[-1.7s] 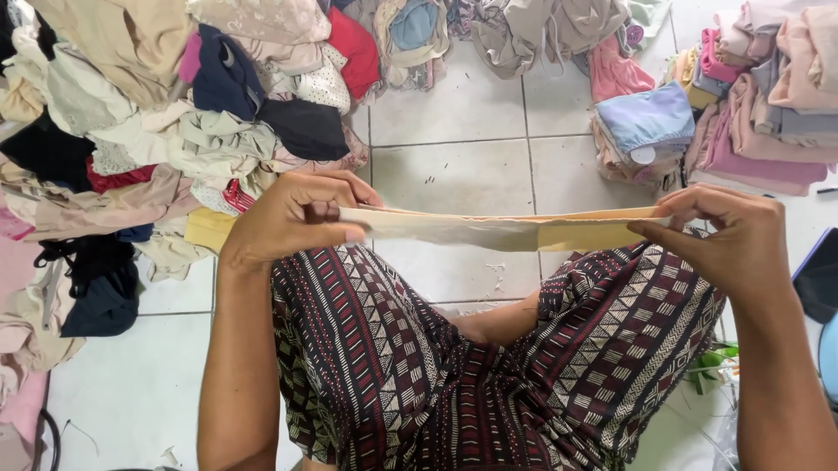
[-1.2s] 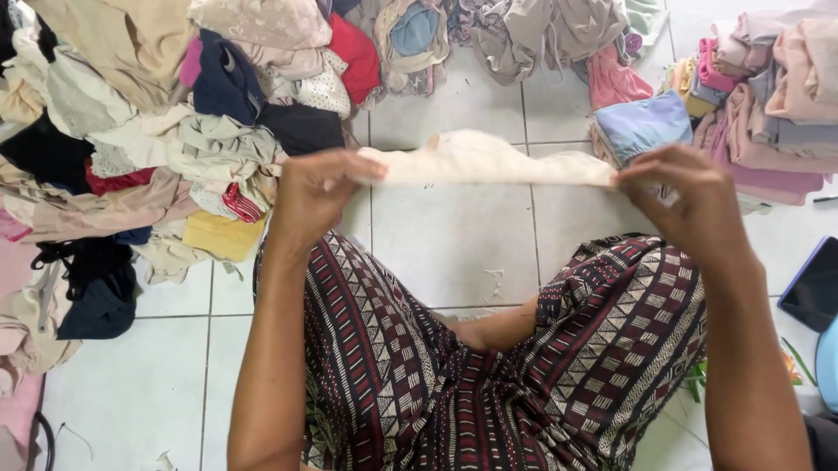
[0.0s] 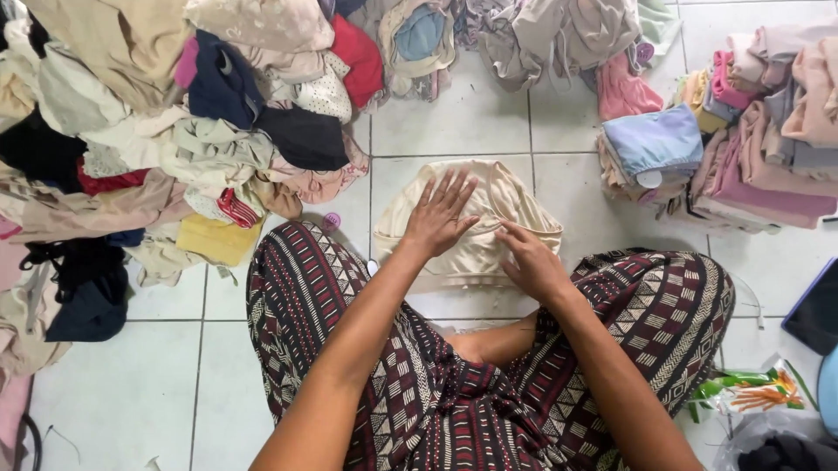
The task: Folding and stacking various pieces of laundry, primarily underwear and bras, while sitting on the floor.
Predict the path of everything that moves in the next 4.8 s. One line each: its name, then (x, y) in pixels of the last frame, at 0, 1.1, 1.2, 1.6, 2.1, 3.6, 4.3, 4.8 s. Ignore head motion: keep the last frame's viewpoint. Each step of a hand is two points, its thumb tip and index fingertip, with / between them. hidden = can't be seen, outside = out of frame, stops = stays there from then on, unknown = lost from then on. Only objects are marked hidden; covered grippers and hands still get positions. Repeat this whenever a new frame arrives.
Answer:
cream underwear: (471, 225) (477, 234) (482, 249) (482, 237) (477, 229) (474, 219) stops
left hand: (480, 219)/(476, 180) (397, 277)/(408, 274) (386, 282)/(403, 274) (399, 208)/(402, 213) (408, 216)/(403, 212) (389, 243)/(388, 234) (428, 251)/(426, 244) (415, 254)/(419, 256)
right hand: (506, 266)/(493, 237) (558, 276)/(554, 267) (573, 286)/(570, 273) (570, 210)/(561, 211) (562, 191)/(558, 197) (477, 244)/(502, 190) (476, 247)/(501, 190) (455, 227)/(456, 194)

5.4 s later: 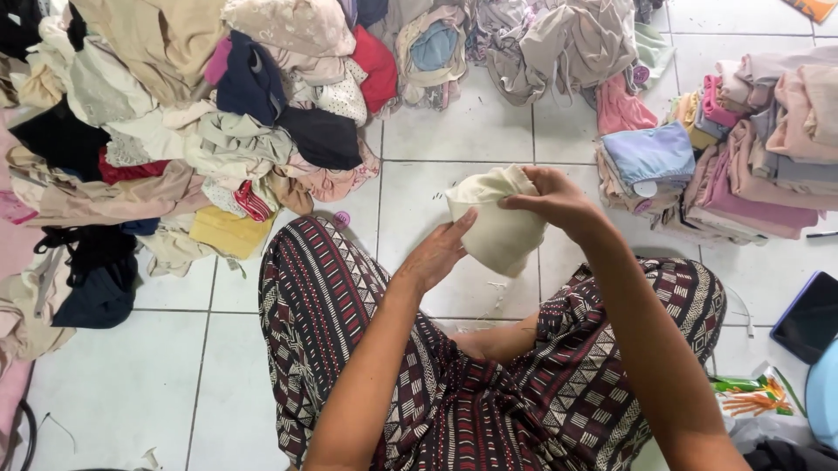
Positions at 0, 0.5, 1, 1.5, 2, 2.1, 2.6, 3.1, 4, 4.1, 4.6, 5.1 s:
cream underwear: (498, 222) (505, 206) (484, 196) (483, 203) (480, 205) (483, 204) (485, 196) (484, 196) (482, 205) (482, 204) (478, 207) (479, 198)
left hand: (480, 203)/(482, 214) (507, 166)/(507, 162) (466, 233)/(469, 227) (448, 219)/(451, 237) (447, 228)/(445, 228) (463, 221)/(457, 212) (476, 210)/(484, 212) (477, 217)/(478, 225) (459, 203)/(447, 198) (453, 201)/(435, 201) (439, 213)/(437, 207) (478, 276)/(477, 241)
right hand: (498, 203)/(498, 190) (547, 172)/(535, 177) (503, 243)/(503, 236) (512, 234)/(505, 230) (503, 235)/(509, 227) (501, 235)/(505, 228) (497, 239)/(494, 233) (485, 237)/(498, 211) (500, 218)/(503, 219) (498, 218)/(503, 218) (497, 220)/(511, 211) (482, 229)/(474, 208)

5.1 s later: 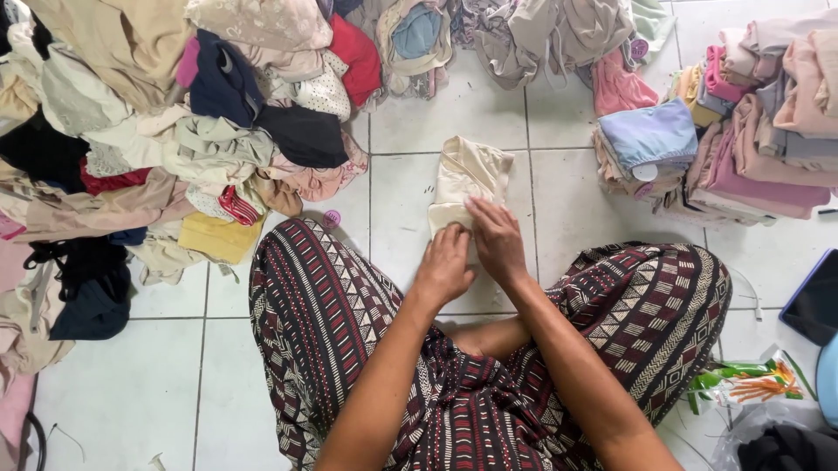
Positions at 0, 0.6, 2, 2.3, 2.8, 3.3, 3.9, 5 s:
cream underwear: (470, 192) (474, 221) (475, 212) stops
left hand: (473, 272)/(470, 237) (462, 259)/(466, 254) (454, 203)/(446, 208) (452, 198)/(446, 203) (446, 191)/(444, 208) (459, 218)/(452, 230) (448, 196)/(443, 203) (435, 187)/(438, 197)
right hand: (475, 224)/(465, 203) (493, 231)/(471, 241) (498, 190)/(504, 201) (492, 189)/(504, 200) (489, 190)/(504, 200) (491, 189)/(505, 199) (488, 189)/(504, 202) (494, 196)/(509, 177)

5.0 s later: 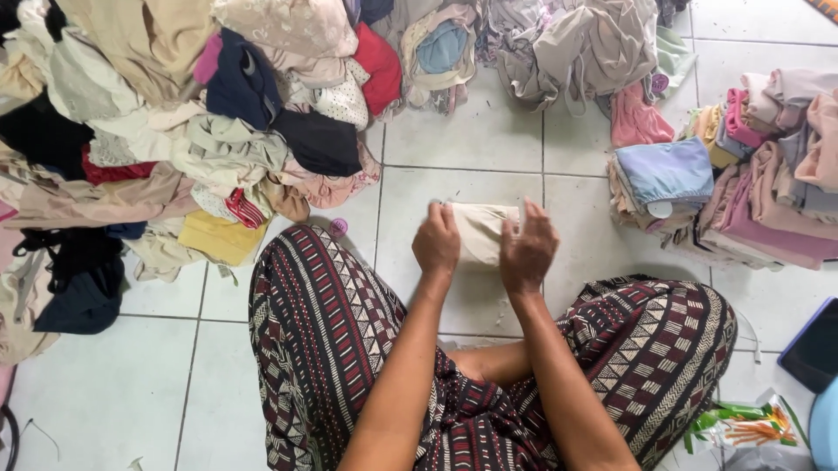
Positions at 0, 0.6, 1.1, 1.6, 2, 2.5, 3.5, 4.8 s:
left hand: (448, 205)/(449, 214) (447, 195)/(435, 194) (470, 206)/(458, 215) (461, 204)/(452, 207) (497, 218)/(479, 190) (476, 214)/(451, 185) (415, 225)/(399, 209) (459, 266)/(439, 248)
right hand: (507, 218)/(523, 201) (444, 262)/(485, 205) (450, 263)/(489, 205) (453, 275)/(490, 205) (463, 282)/(489, 207) (478, 260)/(515, 203) (532, 227)/(552, 212) (483, 247)/(494, 238)

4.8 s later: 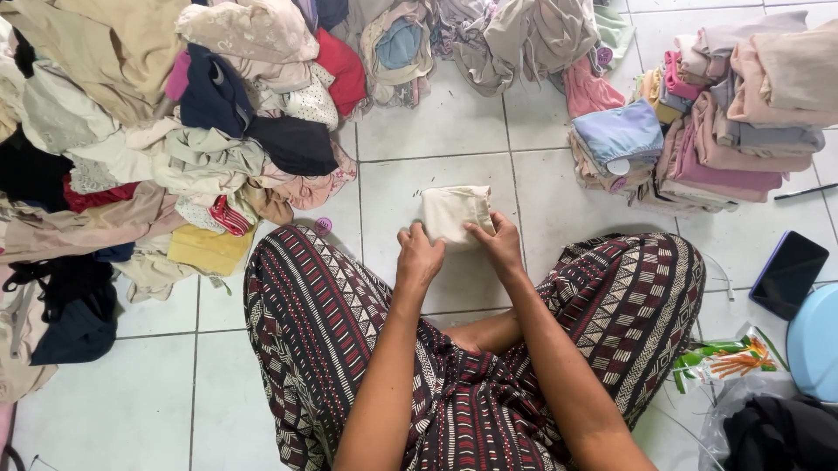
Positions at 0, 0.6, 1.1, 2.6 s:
cream underwear: (457, 216) (458, 228) (465, 235) (620, 132)
right hand: (463, 223)/(473, 214) (467, 229)/(471, 225) (473, 238)/(484, 232) (595, 184)/(638, 175)

